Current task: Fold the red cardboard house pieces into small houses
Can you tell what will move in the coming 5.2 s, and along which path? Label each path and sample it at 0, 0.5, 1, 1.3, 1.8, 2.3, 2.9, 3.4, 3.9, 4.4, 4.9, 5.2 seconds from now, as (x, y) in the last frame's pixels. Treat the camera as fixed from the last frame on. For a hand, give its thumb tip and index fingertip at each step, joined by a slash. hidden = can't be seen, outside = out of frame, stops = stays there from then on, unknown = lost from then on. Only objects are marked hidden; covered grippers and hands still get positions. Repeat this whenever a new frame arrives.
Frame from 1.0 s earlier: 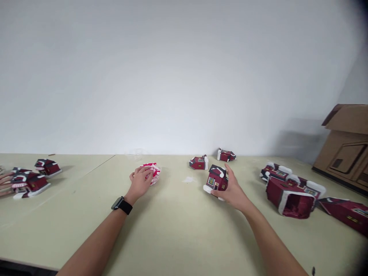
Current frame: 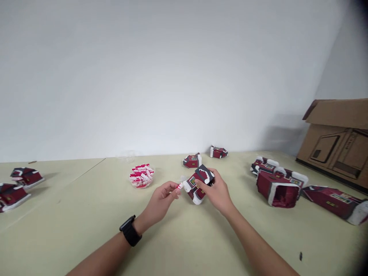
red miniature house with snowy roof: (199, 184) (191, 188) (186, 189) (186, 188) (185, 188) (179, 200) (176, 205) (150, 229) (60, 184) (38, 172) stops
small red-and-white striped awning: (180, 186) (178, 187) (178, 187) (179, 188) (178, 191) (176, 197) (176, 201) (153, 229) hidden hidden hidden hidden
left hand: (180, 188)/(180, 190) (184, 192)/(182, 193) (181, 189)/(182, 193) (181, 190)/(183, 195) (181, 192)/(182, 197) (179, 196)/(180, 183) (181, 203)/(178, 194) (156, 235)/(151, 212) (74, 195)/(60, 197) (104, 194)/(104, 189) (154, 180)/(155, 174) (151, 178)/(154, 176)
right hand: (197, 179)/(204, 171) (188, 186)/(195, 175) (183, 191)/(191, 176) (183, 191)/(190, 176) (183, 195)/(187, 176) (176, 201)/(181, 181) (178, 204)/(179, 185) (190, 184)/(190, 179) (190, 184)/(189, 182) (189, 185)/(188, 184) (194, 185)/(193, 183) (218, 172)/(217, 166)

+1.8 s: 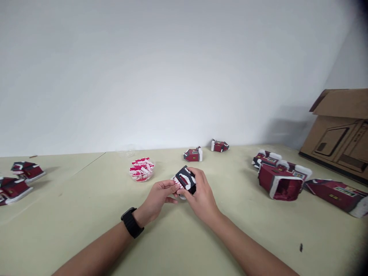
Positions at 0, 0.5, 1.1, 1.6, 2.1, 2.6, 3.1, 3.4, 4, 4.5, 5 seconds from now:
red miniature house with snowy roof: (185, 182) (179, 193) (176, 198) (150, 222) (59, 178) (36, 165) stops
red miniature house with snowy roof: (279, 183) (279, 183) (279, 183) (279, 183) (279, 183) (279, 183) (279, 183) (279, 183) (214, 176) (186, 181) (184, 181)
small red-and-white striped awning: (178, 184) (175, 190) (176, 194) (153, 221) hidden hidden hidden hidden hidden hidden hidden
left hand: (180, 185)/(181, 190) (179, 190)/(180, 177) (181, 197)/(178, 188) (156, 227)/(151, 205) (74, 189)/(60, 190) (103, 187)/(104, 183) (153, 174)/(154, 168) (150, 171)/(153, 170) (145, 166)/(150, 169) (151, 166)/(155, 167) (146, 164)/(146, 173)
right hand: (183, 188)/(187, 169) (176, 195)/(180, 175) (177, 197)/(179, 178) (190, 177)/(189, 173) (190, 177)/(189, 176) (188, 178)/(188, 178) (194, 178)/(193, 176) (219, 166)/(218, 159) (221, 172)/(218, 166) (199, 183)/(201, 167) (194, 181)/(191, 173)

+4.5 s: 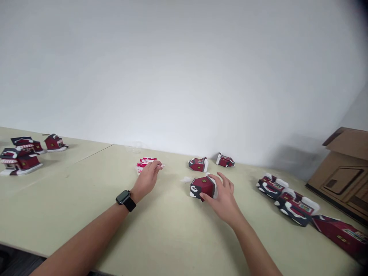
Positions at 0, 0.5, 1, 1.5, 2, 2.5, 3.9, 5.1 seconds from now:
red miniature house with snowy roof: (203, 188) (201, 187) (214, 186) (216, 192) (210, 193) (188, 199) (190, 203) (176, 225)
small red-and-white striped awning: hidden hidden (163, 173) (167, 178) (171, 183) (181, 193) (185, 202) (174, 229)
left hand: (160, 166)/(162, 168) (156, 163)/(154, 172) (168, 171)/(164, 175) unknown
right hand: (203, 193)/(207, 178) (198, 190)/(197, 181) (212, 180)/(213, 180) (222, 177)/(219, 178) (203, 197)/(212, 175) (185, 210)/(191, 180) (187, 208)/(186, 186) (203, 187)/(193, 180)

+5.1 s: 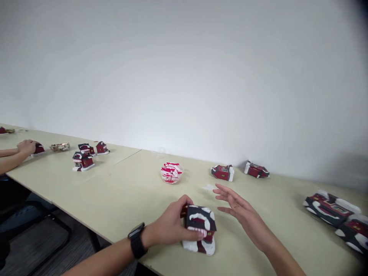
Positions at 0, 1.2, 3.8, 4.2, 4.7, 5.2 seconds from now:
red miniature house with snowy roof: (199, 228) (92, 151) stops
red miniature house with snowy roof: outside outside hidden (199, 199) (204, 199) (210, 205)
small red-and-white striped awning: hidden hidden hidden (191, 180) (198, 186) (199, 190)
left hand: (206, 239)/(194, 213) (180, 173)/(180, 173) (179, 171)/(180, 173) (193, 174)/(193, 176) (202, 185)/(202, 188) (204, 188)/(205, 185)
right hand: (227, 194)/(216, 186) (233, 189)/(230, 194) unknown

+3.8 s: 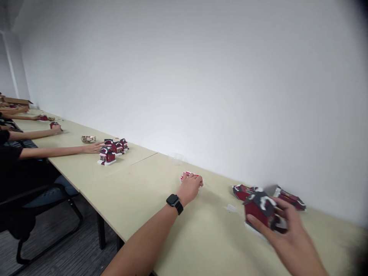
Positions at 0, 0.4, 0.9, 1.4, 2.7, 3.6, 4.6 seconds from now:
red miniature house with snowy roof: hidden (244, 227) (244, 227) (249, 234) (248, 228) (248, 228) (250, 232)
small red-and-white striped awning: hidden (216, 197) (226, 205) (225, 210) (231, 223) (236, 223) (238, 227)
left hand: (201, 183)/(201, 186) (220, 190)/(218, 193) (233, 206)/(229, 208) (234, 210)/(230, 205) (238, 218)/(228, 214) (240, 219)/(230, 218) (242, 222)/(229, 224)

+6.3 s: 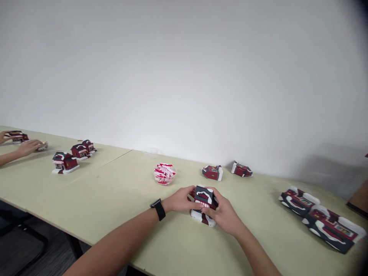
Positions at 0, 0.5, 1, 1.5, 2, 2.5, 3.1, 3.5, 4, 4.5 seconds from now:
red miniature house with snowy roof: (205, 205) (204, 205) (202, 206) (201, 207) (202, 206) (202, 205) (205, 208) (180, 226) (80, 159) (79, 148)
small red-and-white striped awning: (202, 203) (201, 204) (202, 205) (202, 205) (201, 204) (202, 205) (203, 206) (179, 221) hidden hidden
left hand: (205, 207)/(202, 196) (205, 206)/(203, 196) (205, 208)/(203, 196) (207, 208)/(203, 195) (204, 211)/(203, 194) (206, 209)/(203, 196) (210, 216)/(204, 190) (186, 230)/(181, 202) (102, 182)/(96, 171) (166, 173)/(168, 172)
right hand: (202, 206)/(202, 192) (203, 205)/(202, 192) (203, 207)/(202, 191) (202, 204)/(202, 191) (201, 208)/(202, 188) (201, 206)/(201, 190) (218, 186)/(209, 186) (221, 186)/(211, 187) (217, 187)/(209, 189) (213, 188)/(207, 191)

